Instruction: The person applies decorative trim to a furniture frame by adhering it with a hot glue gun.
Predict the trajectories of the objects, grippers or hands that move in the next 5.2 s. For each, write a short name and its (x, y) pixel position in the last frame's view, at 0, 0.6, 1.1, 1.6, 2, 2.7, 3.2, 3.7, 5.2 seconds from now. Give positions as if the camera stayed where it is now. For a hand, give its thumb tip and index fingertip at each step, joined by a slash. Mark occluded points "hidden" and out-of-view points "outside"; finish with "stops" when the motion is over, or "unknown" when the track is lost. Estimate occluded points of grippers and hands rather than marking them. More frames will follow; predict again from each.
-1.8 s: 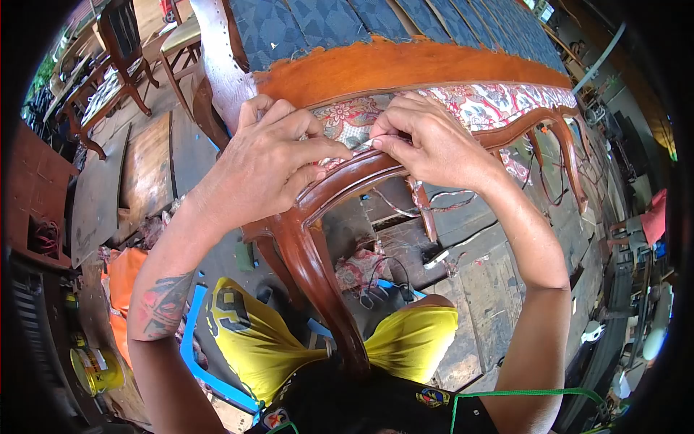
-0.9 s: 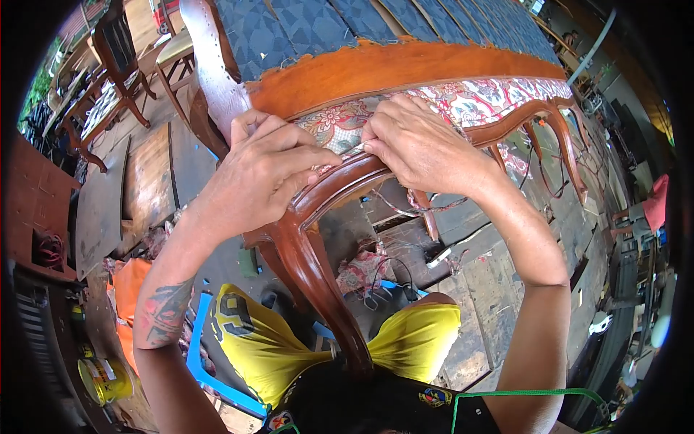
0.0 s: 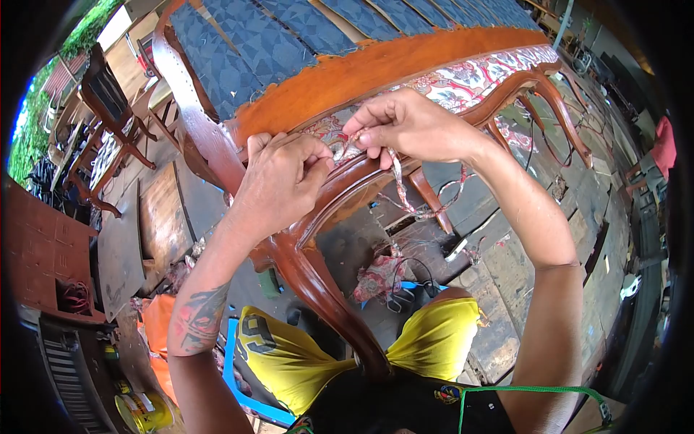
red and white floral piping trim: (400, 184) (411, 189) (451, 131) (449, 130) (443, 129) (442, 129) (441, 128) (439, 129) (428, 131)
left hand: (324, 165)/(320, 164) (322, 170)/(318, 159) (322, 173)/(318, 168) (294, 198)/(293, 191) (291, 199)/(293, 192) (294, 197)/(302, 182) (292, 196)/(319, 174) (289, 190)/(322, 170) (288, 199)/(307, 185)
right hand: (360, 139)/(346, 137) (344, 156)/(341, 150) (351, 159)/(344, 157) (347, 157)/(352, 156) (349, 158)/(344, 154) (354, 158)/(343, 155) (360, 168)/(343, 165) (362, 188)/(346, 165) (355, 201)/(330, 168)

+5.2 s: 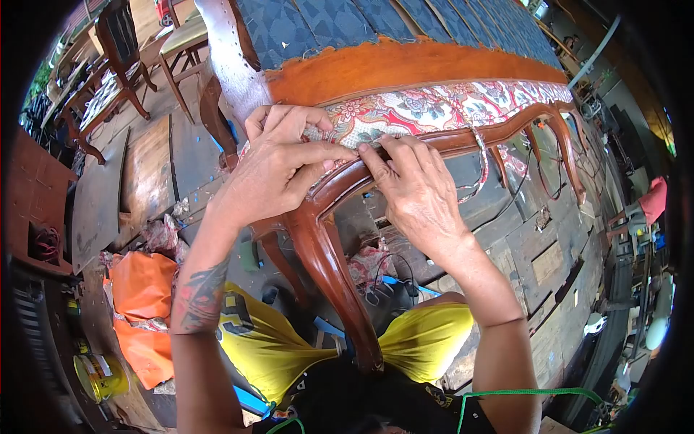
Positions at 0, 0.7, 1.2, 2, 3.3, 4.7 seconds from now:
red and white floral piping trim: (476, 135) (474, 137) (478, 146) (480, 148) (472, 144) (473, 139)
left hand: (321, 166)/(346, 156) (317, 173)/(345, 163) (315, 171)/(346, 161) (312, 176)/(330, 169) (301, 184)/(318, 177) (305, 187)/(320, 179)
right hand: (388, 183)/(372, 144) (392, 185)/(372, 148) (389, 180)/(378, 146) (379, 188)/(364, 153) (374, 191)/(354, 156) (378, 191)/(353, 155)

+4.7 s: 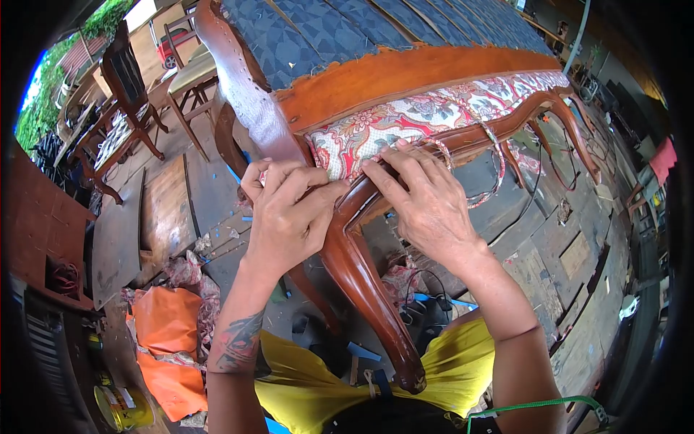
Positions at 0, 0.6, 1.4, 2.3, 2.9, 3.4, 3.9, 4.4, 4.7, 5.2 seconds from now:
left hand: (328, 199)/(342, 188) (326, 197)/(354, 178) (325, 197)/(358, 173) (323, 199)/(359, 172) (326, 198)/(362, 171) (321, 200)/(357, 173) (323, 200)/(354, 177) (324, 197)/(347, 183) (307, 176)/(315, 166) (316, 186)/(316, 181)
right hand: (400, 195)/(371, 162) (406, 188)/(385, 148) (404, 194)/(382, 157) (397, 195)/(381, 157) (398, 197)/(382, 157) (398, 195)/(381, 158) (399, 196)/(381, 158) (403, 197)/(362, 164) stops

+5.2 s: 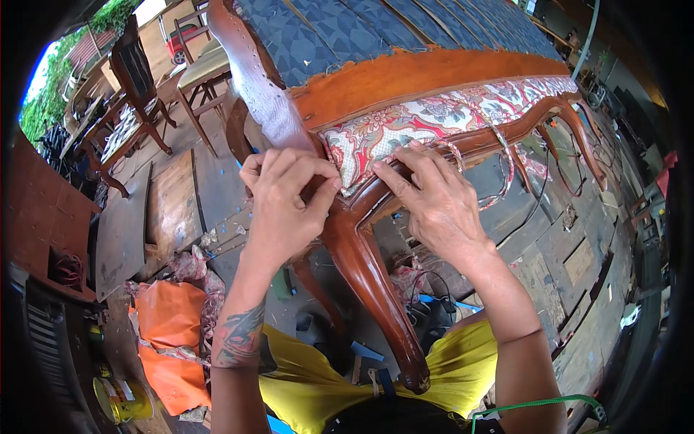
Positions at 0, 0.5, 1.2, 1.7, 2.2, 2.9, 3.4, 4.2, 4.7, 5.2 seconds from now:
red and white floral piping trim: (494, 130) (495, 131) (496, 130) (438, 148) (435, 148) (432, 147) (436, 148) (463, 160) (505, 122) (510, 126)
left hand: (330, 183)/(330, 179) (299, 159)/(299, 145) (241, 148)/(236, 135) (410, 371)/(423, 366) (387, 398)/(407, 396) (400, 399)/(418, 396) (409, 399)/(424, 387) (358, 155)/(362, 143) (376, 164)/(386, 155) (383, 161)/(400, 148)
right hand: (415, 196)/(382, 164) (417, 195)/(382, 164) (416, 196)/(382, 164) (423, 183)/(377, 164) unknown

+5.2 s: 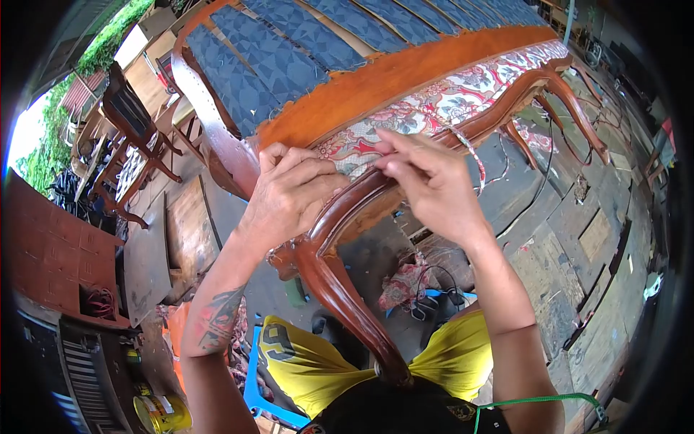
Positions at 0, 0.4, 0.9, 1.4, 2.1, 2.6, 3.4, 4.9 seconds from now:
red and white floral piping trim: (455, 132) (466, 138) (440, 166) (434, 182) (438, 182) (458, 177) (450, 188) (450, 184)
left hand: (329, 194)/(341, 179) (325, 194)/(343, 183) (326, 193)/(344, 183) (326, 192)/(343, 182) (356, 178)/(358, 168) (356, 176)/(359, 166) (397, 149)/(391, 141) (348, 185)/(347, 175)
right hand: (390, 167)/(381, 120) (399, 175)/(406, 164) (362, 155)/(377, 175) (382, 164)/(380, 154) (387, 160)/(383, 152) (446, 144)/(437, 139) (405, 152)/(398, 153) (398, 144)/(394, 144)

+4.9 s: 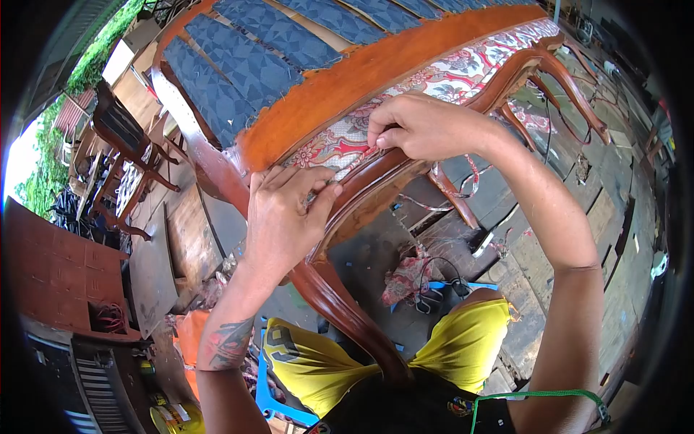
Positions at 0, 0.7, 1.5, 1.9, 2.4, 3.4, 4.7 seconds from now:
red and white floral piping trim: (439, 179) (428, 188) (443, 129) (448, 133) (445, 132) (414, 182) (436, 106)
left hand: (330, 190)/(328, 179) (330, 184)/(323, 180) (324, 187)/(324, 178) (325, 185)/(324, 177) (320, 190)/(317, 179) (321, 190)/(325, 179) (328, 152)/(333, 139)
right hand: (380, 141)/(377, 141) (364, 136)/(365, 137) (345, 150)/(344, 155) (346, 170)/(341, 166) (352, 176)/(348, 171) (358, 119)/(353, 118) (458, 47)/(449, 52)

